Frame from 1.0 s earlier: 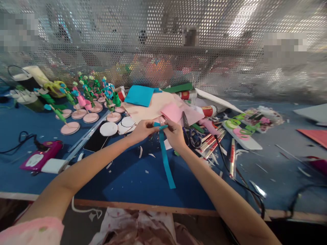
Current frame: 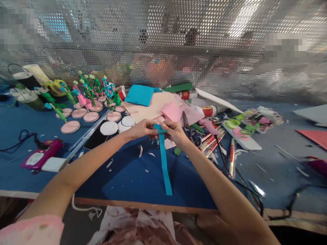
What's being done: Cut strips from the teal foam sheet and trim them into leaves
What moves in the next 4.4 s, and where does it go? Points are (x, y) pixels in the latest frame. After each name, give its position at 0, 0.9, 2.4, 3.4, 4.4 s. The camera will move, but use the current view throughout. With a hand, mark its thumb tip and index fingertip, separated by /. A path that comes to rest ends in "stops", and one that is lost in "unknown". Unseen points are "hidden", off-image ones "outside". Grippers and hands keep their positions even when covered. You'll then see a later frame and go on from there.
long teal foam strip: (164, 159) (160, 158) (167, 150) (171, 153) (172, 155)
left hand: (163, 133)/(162, 133) (164, 132)/(161, 133) (160, 119)/(152, 130) (160, 125)/(156, 134) (160, 126)/(157, 135)
right hand: (162, 124)/(165, 132) (160, 125)/(164, 132) (155, 129)/(164, 133) (156, 126)/(157, 131) (157, 126)/(160, 133)

